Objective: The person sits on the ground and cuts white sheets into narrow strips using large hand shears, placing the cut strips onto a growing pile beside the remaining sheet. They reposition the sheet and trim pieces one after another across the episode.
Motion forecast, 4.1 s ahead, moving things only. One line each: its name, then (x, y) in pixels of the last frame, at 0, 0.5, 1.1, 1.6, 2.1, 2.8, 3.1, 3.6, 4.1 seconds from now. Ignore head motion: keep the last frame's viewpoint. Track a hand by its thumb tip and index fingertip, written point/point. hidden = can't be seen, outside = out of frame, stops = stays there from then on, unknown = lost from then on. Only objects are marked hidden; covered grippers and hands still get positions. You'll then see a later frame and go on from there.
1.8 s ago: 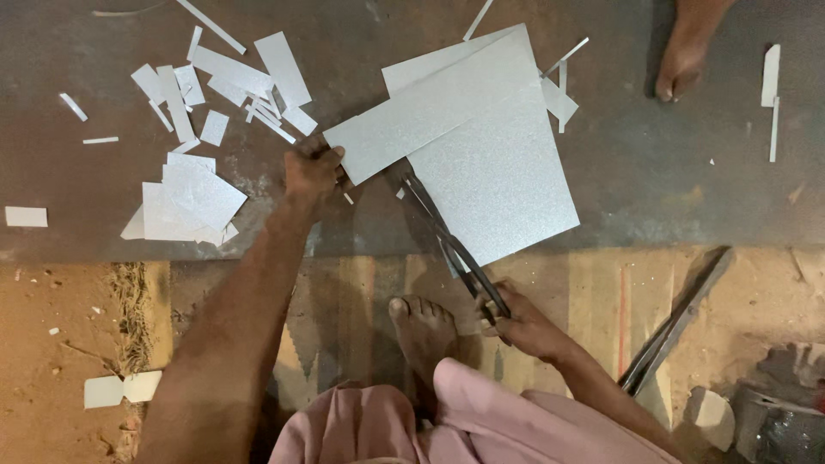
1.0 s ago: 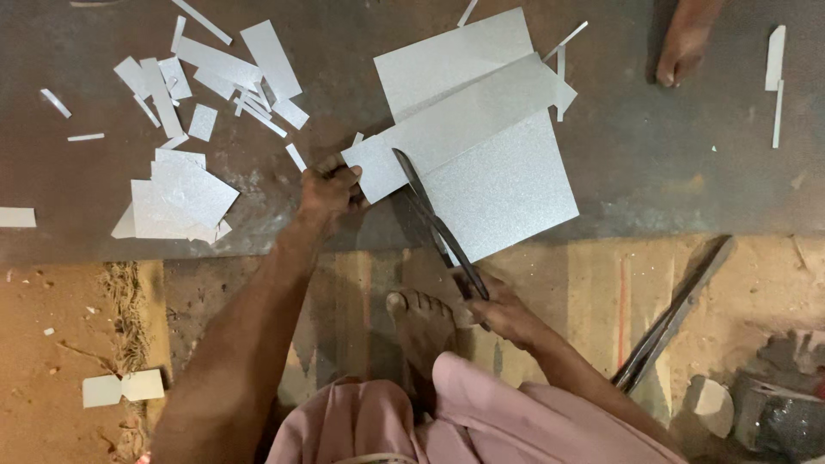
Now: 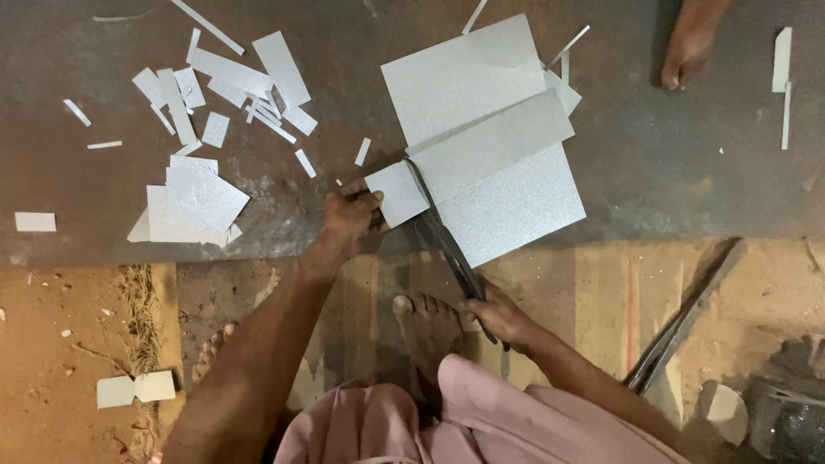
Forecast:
large black hand shears: (445, 242) (429, 236) (436, 243) (436, 243) (436, 243) (436, 243) (436, 243) (421, 240) (435, 238)
wide silvery metal strip: (490, 144) (490, 144) (515, 160) (549, 201) (524, 215) (458, 225) (462, 226) (394, 120) (425, 151)
small metal template plate: hidden hidden (184, 201) (340, 188) (405, 204) (384, 217) (383, 217) hidden hidden
small cut metal rectangle: (397, 193) (354, 192) (199, 215) stops
left hand: (380, 192)/(383, 190) (343, 196)/(351, 192) (181, 189)/(164, 183) (326, 187)/(320, 190) (394, 202)/(391, 185) (377, 215)/(380, 194) (376, 214)/(376, 193) (319, 152)/(315, 147) (352, 189)/(348, 181)
right hand: (460, 301)/(462, 284) (451, 295)/(472, 267) (451, 196)/(439, 142) (474, 220)/(483, 157) (474, 198)/(457, 182) (406, 252)/(408, 188) (409, 252)/(417, 191) (455, 306)/(472, 287) (475, 321)/(475, 284)

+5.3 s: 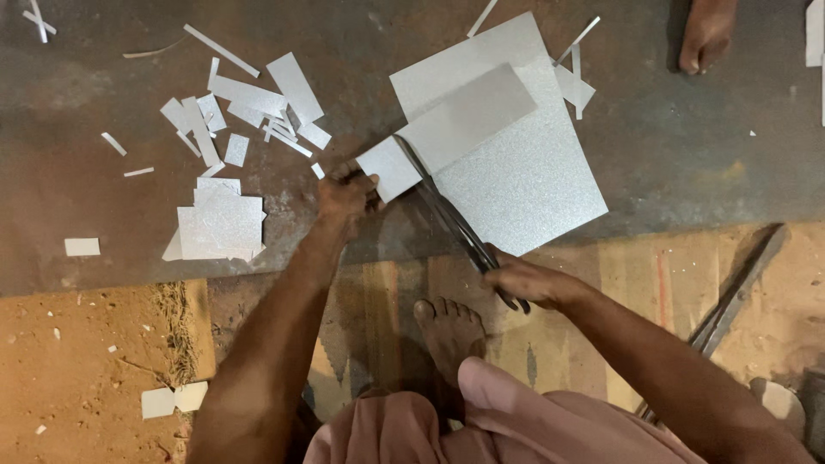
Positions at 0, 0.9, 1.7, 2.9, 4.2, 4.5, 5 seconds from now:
large black hand shears: (454, 219) (437, 232) (437, 232) (424, 208) (432, 218) (431, 222) (438, 223)
wide silvery metal strip: (467, 119) (454, 124) (493, 126) (354, 109) (415, 135) (416, 142) (453, 136)
small metal template plate: hidden (238, 223) (389, 169) hidden hidden hidden hidden
small cut metal rectangle: (388, 169) hidden (227, 232) stops
left hand: (374, 173)/(370, 168) (232, 220)/(228, 215) (369, 179)/(364, 163) (304, 157)/(294, 133) (362, 177)/(358, 151) (362, 181)/(359, 155) (368, 187)/(368, 165)
right hand: (483, 280)/(481, 255) (456, 139)/(411, 100) (519, 136)/(525, 116) (480, 278)/(496, 269) (468, 277)/(474, 269) (474, 276)/(479, 273) (470, 281)/(472, 263)

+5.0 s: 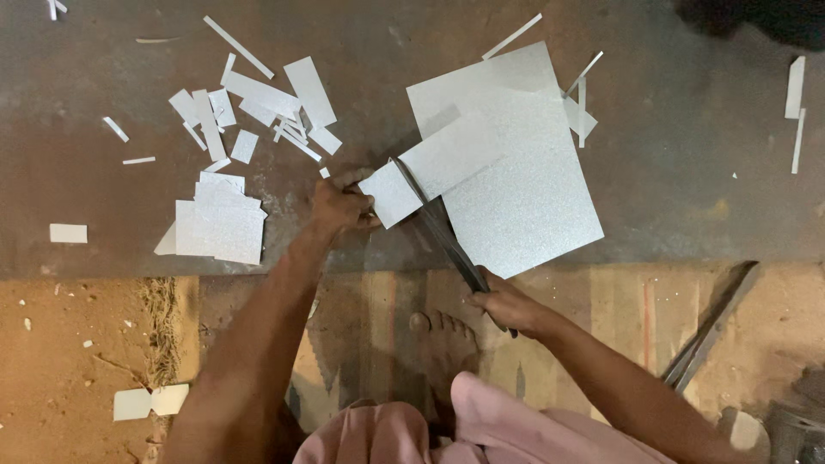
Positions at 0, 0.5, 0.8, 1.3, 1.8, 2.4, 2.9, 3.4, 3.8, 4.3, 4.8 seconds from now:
large black hand shears: (445, 238) (447, 247) (452, 239) (456, 232) (455, 239) (454, 246) (458, 254) (457, 251) (452, 235) stops
wide silvery metal strip: (451, 155) (451, 155) (451, 155) (451, 155) (451, 155) (451, 155) (451, 155) (451, 155) (451, 155) (451, 155) (503, 143)
small cut metal rectangle: (391, 193) (363, 173) (365, 170) (392, 177) (397, 182) (399, 185) (400, 188) (400, 190) (405, 197) (254, 214) (226, 227)
left hand: (371, 197)/(372, 174) (350, 189)/(344, 179) (366, 193)/(360, 185) (390, 199)/(385, 193) (396, 203)/(393, 200) (397, 205)/(391, 200) (396, 207)/(391, 204) (396, 209)/(392, 204) (400, 216)/(398, 211) (244, 216)/(228, 189) (178, 216)/(171, 216)
right hand: (466, 297)/(467, 279) (464, 310)/(461, 289) (464, 308)/(466, 295) (485, 319)/(471, 303) (480, 317)/(469, 301) (466, 298)/(469, 289) (469, 319)/(465, 298) (466, 316)/(468, 303) (466, 290)/(474, 282) (469, 185)/(508, 143) (531, 128)/(540, 135)

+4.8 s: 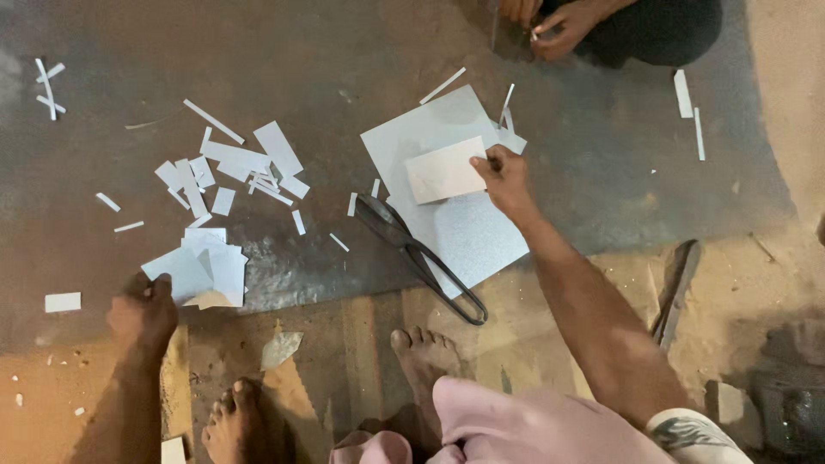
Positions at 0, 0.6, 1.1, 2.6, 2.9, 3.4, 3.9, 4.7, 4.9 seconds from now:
large black hand shears: (412, 251) (412, 251) (412, 251) (392, 261) (387, 262) (389, 259) (372, 278) stops
wide silvery metal strip: (447, 170) (556, 219) (418, 125) (349, 197) (351, 202) (379, 199) (376, 205) (391, 209) (382, 216)
small metal template plate: (177, 275) (437, 188) hidden hidden hidden hidden (243, 251) (351, 211) (351, 213)
small cut metal rectangle: hidden hidden hidden hidden hidden (337, 224) (293, 240) (205, 271) (205, 271)
left hand: (166, 273)/(159, 275) (400, 217)/(406, 166) (328, 141)/(337, 91) (317, 219)/(311, 193) (320, 221)/(313, 197) (329, 231)/(326, 209) (229, 256)/(214, 234) (345, 218)/(344, 204) (348, 223)/(338, 195)
right hand: (467, 154)/(477, 160) (642, 233)/(631, 190) (508, 127)/(498, 125) (429, 318)/(429, 310) (425, 309)/(431, 312) (424, 309)/(430, 304) (392, 244)/(418, 216) (415, 217)/(420, 199) (403, 228)/(404, 214)

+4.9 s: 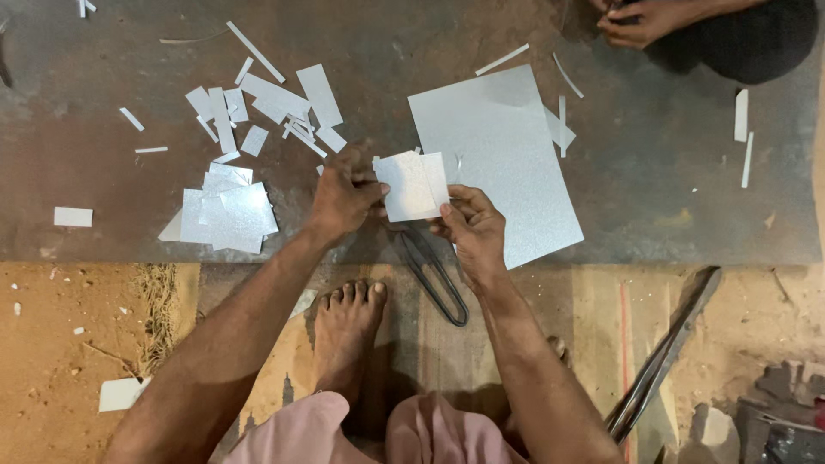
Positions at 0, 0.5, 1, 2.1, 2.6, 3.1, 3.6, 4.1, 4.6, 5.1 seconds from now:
large black hand shears: (420, 258) (413, 251) (408, 246) (405, 240) (409, 243) (389, 238) (402, 245) stops
large silvery metal sheet: (498, 168) (498, 168) (498, 168) (498, 168) (498, 168) (498, 168) (498, 168) (499, 167) (486, 168) (472, 169)
wide silvery metal strip: (418, 187) (359, 166) (318, 153) (354, 189) (361, 200) (280, 179) (246, 196) (188, 181) (200, 171) (256, 150)
left hand: (385, 188)/(379, 157) (332, 176)/(330, 157) (298, 158)/(290, 136) (333, 197)/(330, 173) (344, 204)/(344, 184) (278, 198)/(284, 170) (226, 194)/(218, 186) (163, 171)/(151, 162) (180, 171)/(176, 157) (234, 153)/(234, 139)
right hand: (443, 204)/(444, 189) (435, 277)/(448, 253) (433, 320)/(440, 314) (431, 298)/(436, 287) (426, 295)/(430, 294) (432, 294)/(450, 271) (550, 239)/(544, 247) (559, 224)/(578, 237) (535, 220)/(566, 209) (513, 218)/(554, 197)

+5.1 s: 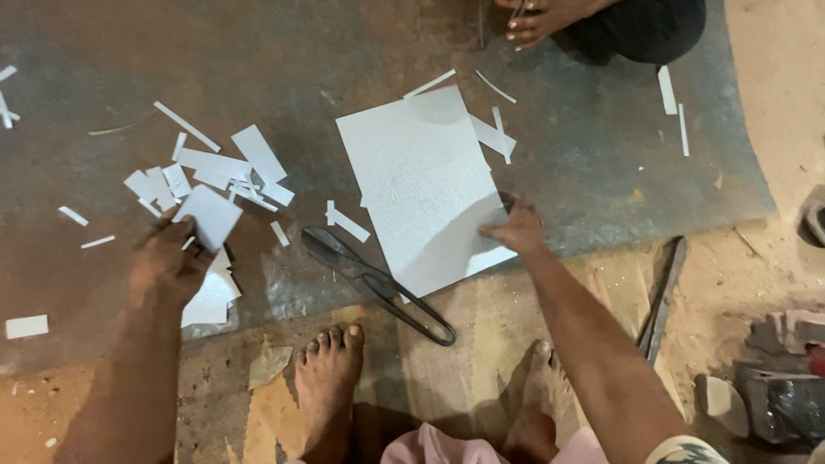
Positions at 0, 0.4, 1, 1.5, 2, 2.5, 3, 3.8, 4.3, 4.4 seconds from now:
large silvery metal sheet: (427, 189) (439, 142) (396, 218) (385, 205) (387, 204) (393, 183) (450, 216) (407, 239) stops
wide silvery metal strip: (208, 217) (219, 197) (189, 191) (200, 247) stops
small metal template plate: hidden hidden hidden (310, 280) (325, 277) (283, 240) (302, 255) hidden hidden hidden
left hand: (184, 224)/(182, 210) (195, 206)/(189, 197) (180, 220)/(174, 213) (295, 290)/(292, 290) (303, 284)/(308, 286) (264, 265)/(268, 263) (285, 268)/(288, 265) (310, 309)/(307, 291) (320, 313)/(314, 294) (328, 303)/(322, 298)
right hand: (477, 229)/(511, 200) (535, 171)/(531, 144) (472, 256)/(464, 244) (354, 322)/(354, 319) (358, 297)/(351, 256) (385, 244)/(372, 226) (397, 136)/(397, 111) (356, 321)/(342, 280) stops

